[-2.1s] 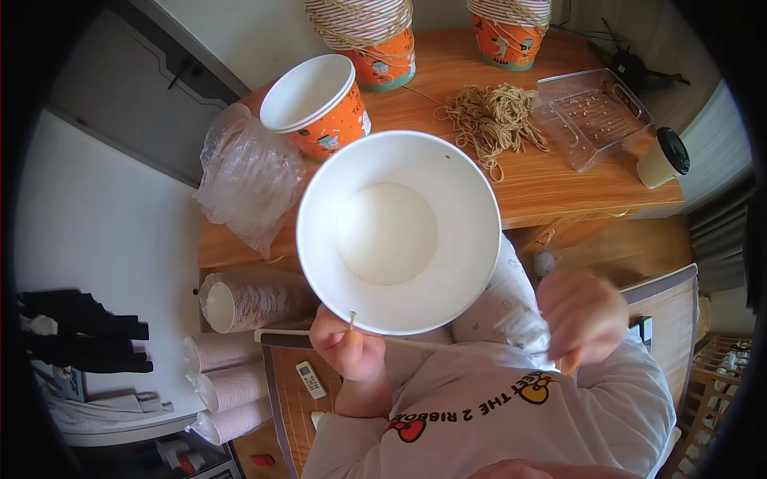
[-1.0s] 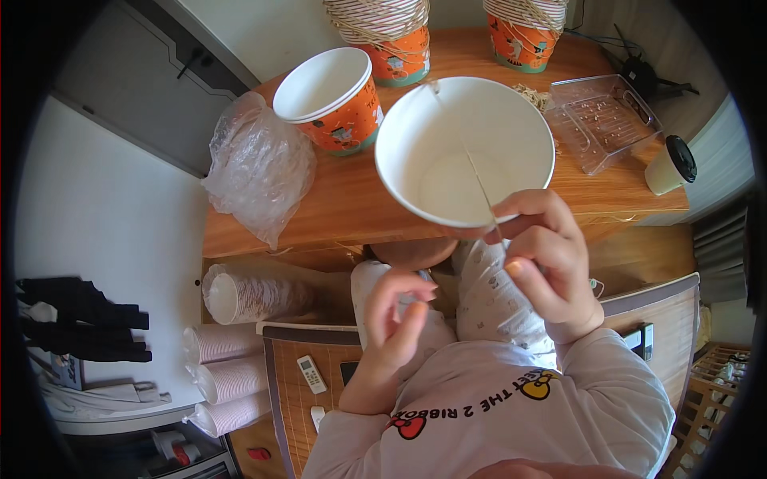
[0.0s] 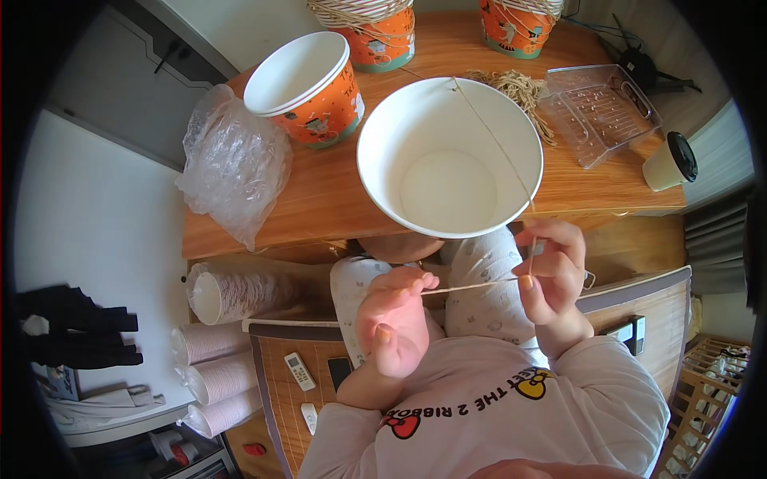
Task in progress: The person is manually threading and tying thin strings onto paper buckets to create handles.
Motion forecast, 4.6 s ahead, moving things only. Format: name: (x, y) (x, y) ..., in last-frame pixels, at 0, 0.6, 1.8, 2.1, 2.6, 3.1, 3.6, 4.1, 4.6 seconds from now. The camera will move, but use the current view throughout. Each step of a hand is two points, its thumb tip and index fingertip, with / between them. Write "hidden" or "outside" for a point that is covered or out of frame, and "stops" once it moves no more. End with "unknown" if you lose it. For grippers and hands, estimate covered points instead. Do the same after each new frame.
thin tan string: (532, 216) (532, 197) (535, 192) (536, 192) (536, 188) (530, 175) (513, 153) (527, 170) (537, 191)
left hand: (377, 333)/(400, 292) (443, 296)/(453, 321) (469, 295)/(464, 296) (472, 304)/(465, 304) (436, 264)/(427, 272) (439, 251)/(433, 254) (442, 245)/(436, 248) (434, 260)/(433, 251) (432, 261)/(444, 252)
right hand: (514, 276)/(519, 269) (483, 311)/(505, 287) (474, 311)/(468, 305) (472, 310)/(467, 303) (476, 291)/(490, 258) (479, 264)/(468, 225) (473, 252)/(443, 230) (462, 275)/(442, 237) (464, 308)/(455, 290)

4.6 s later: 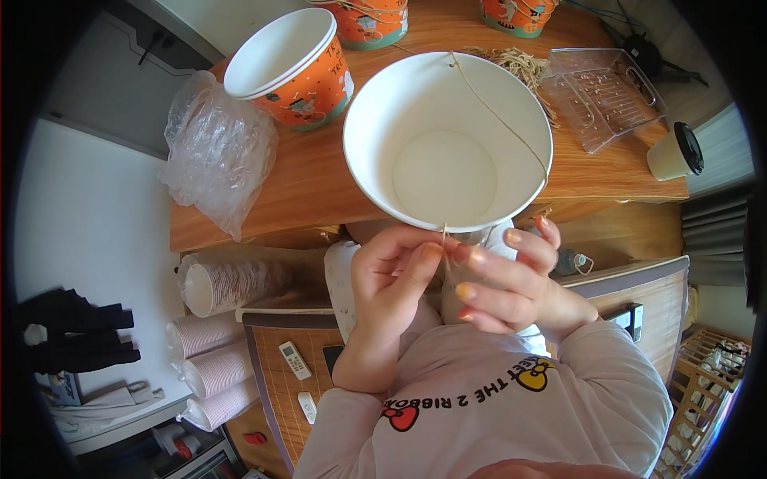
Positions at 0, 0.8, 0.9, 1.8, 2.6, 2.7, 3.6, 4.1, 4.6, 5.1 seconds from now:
thin tan string: (545, 177) (537, 188) (525, 200) (527, 193) (525, 193) (524, 193) (514, 186) (517, 190) stops
left hand: (430, 253)/(442, 242) (443, 255)/(438, 245) (441, 259)/(434, 247) (447, 279)/(439, 253) (426, 251)/(417, 246) (423, 250)/(418, 251) (423, 260)/(414, 255) (414, 261)/(406, 251) (420, 260)/(414, 256) (420, 259)/(413, 257)
right hand: (464, 301)/(455, 283) (468, 291)/(471, 290) (471, 284)/(471, 281) (459, 271)/(476, 267) (452, 261)/(452, 260) (449, 263)/(448, 262) (444, 264)/(442, 251) (444, 268)/(466, 270) (437, 254)/(485, 272) (435, 253)/(483, 271)

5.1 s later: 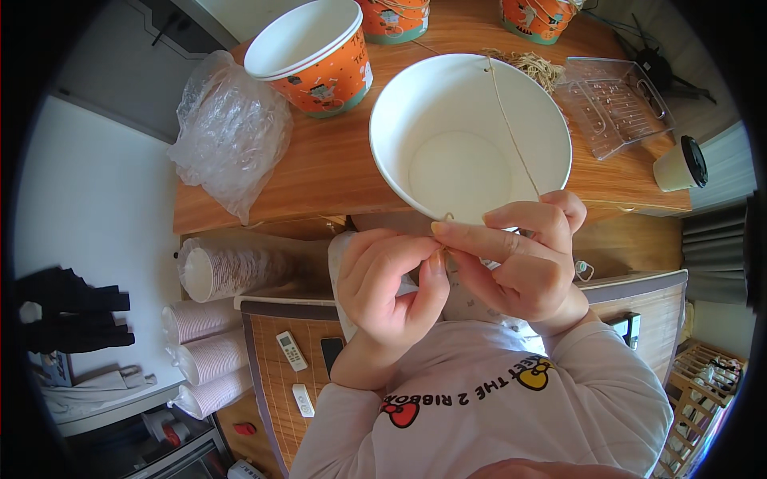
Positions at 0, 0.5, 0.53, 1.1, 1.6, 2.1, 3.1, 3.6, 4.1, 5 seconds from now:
thin tan string: (535, 187) (533, 186) (533, 186) (537, 196) (536, 198) (537, 198) (537, 198) (543, 199) stops
left hand: (435, 247)/(429, 245) (443, 243)/(434, 242) (443, 243)/(433, 242) (452, 248)/(443, 244) (452, 247)/(447, 241) (456, 248)/(451, 242) (459, 243)/(451, 239) (452, 253)/(455, 236) (451, 249)/(453, 239) (449, 251)/(448, 241)
right hand: (451, 242)/(500, 260) (463, 242)/(494, 267) (464, 242)/(492, 270) (469, 253)/(520, 287) (475, 257)/(514, 270) (474, 256)/(515, 283) (480, 249)/(539, 263) (471, 251)/(527, 247) (468, 246)/(514, 247) (463, 256)/(505, 246)

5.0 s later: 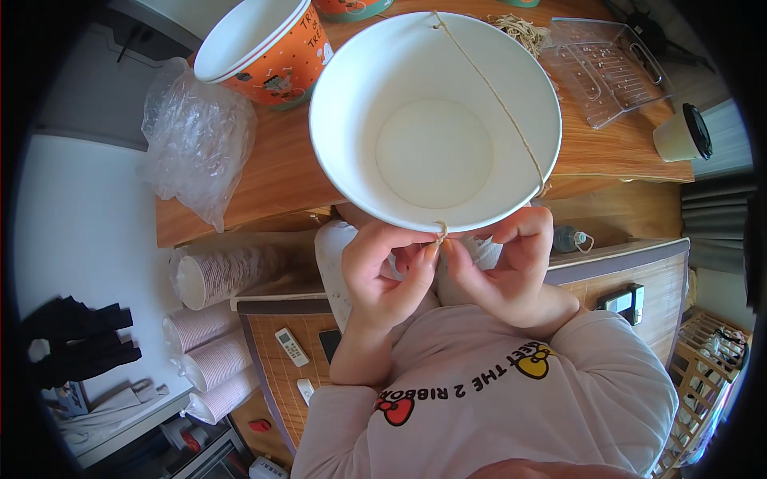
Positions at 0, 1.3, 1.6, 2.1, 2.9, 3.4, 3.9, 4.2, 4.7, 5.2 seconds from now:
orange paper bucket with white interior: (435, 125) (433, 124) (433, 121) (436, 128) (478, 33) hidden hidden hidden hidden hidden
thin tan string: (541, 178) (525, 185) (525, 183) (551, 167) (605, 46) hidden hidden hidden hidden hidden
left hand: (431, 244)/(429, 233) (435, 258)/(435, 243) (441, 256)/(434, 239) (420, 246)/(418, 231) outside/(341, 468) outside outside outside outside outside
right hand: (448, 247)/(493, 236) (452, 257)/(486, 244) (452, 253)/(485, 250) (501, 240)/(527, 217) (582, 1)/outside unknown

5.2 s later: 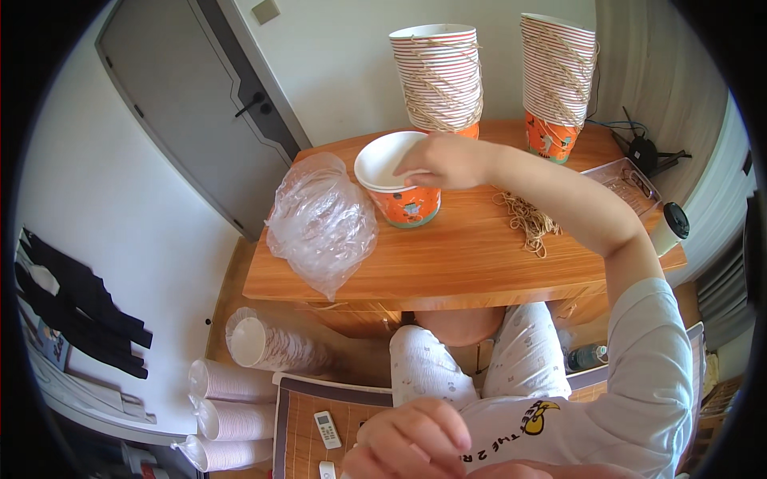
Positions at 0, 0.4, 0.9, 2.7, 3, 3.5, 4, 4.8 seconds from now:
orange paper bucket with white interior: (391, 163) (384, 165) (386, 168) (395, 120) (416, 117) (455, 65) (503, 205) (438, 160)
orange paper bucket with white interior: (407, 204) (401, 204) (407, 203) (412, 169) (423, 161) (407, 171) (359, 186) (356, 216)
left hand: outside (427, 201)/(354, 186) (434, 195)/(353, 185) (392, 209)/(400, 173) (406, 199)/(398, 173) (384, 207)/(394, 175) (332, 253)/(364, 210) (309, 347)/(350, 248)
right hand: (406, 179)/(398, 173) (413, 189)/(412, 185) (414, 188)/(416, 180) (415, 128)/(415, 129) (433, 118)/(431, 122) (503, 26)/(496, 21) (521, 233)/(534, 213) (420, 205)/(412, 190)

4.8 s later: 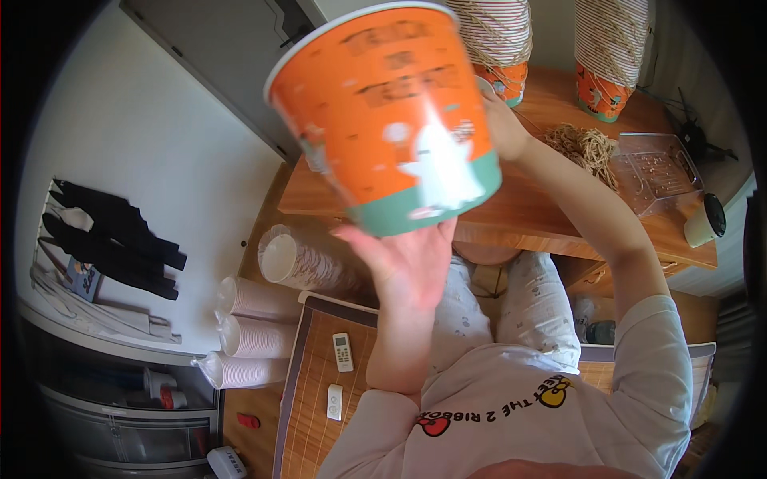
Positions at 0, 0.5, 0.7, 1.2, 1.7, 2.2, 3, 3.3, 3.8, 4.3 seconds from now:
orange paper bucket with white interior: (483, 91) (444, 113) stops
orange paper bucket with white interior: (389, 120) (374, 210) (421, 213) (474, 214) (491, 216) (498, 183) (506, 177) stops
thin tan string: hidden hidden hidden (573, 208) (575, 226) (575, 256) hidden hidden hidden (516, 284)
left hand: (327, 235)/(384, 157) (350, 284)/(388, 230) (403, 291)/(411, 229) (481, 289)/(467, 248) (485, 280)/(472, 245) (474, 257)/(440, 217) (472, 362)/(486, 360) (477, 335)/(483, 336) (502, 291)/(506, 291) (510, 286)/(515, 296)
right hand: (461, 132)/(454, 116) (593, 197)/(594, 194) (592, 223)/(594, 217) (575, 240)/(580, 219) (580, 251)/(585, 241) (593, 372)/(586, 374) (479, 359)/(471, 354) (490, 329)/(479, 323) (501, 298)/(496, 286) (520, 286)/(521, 272)

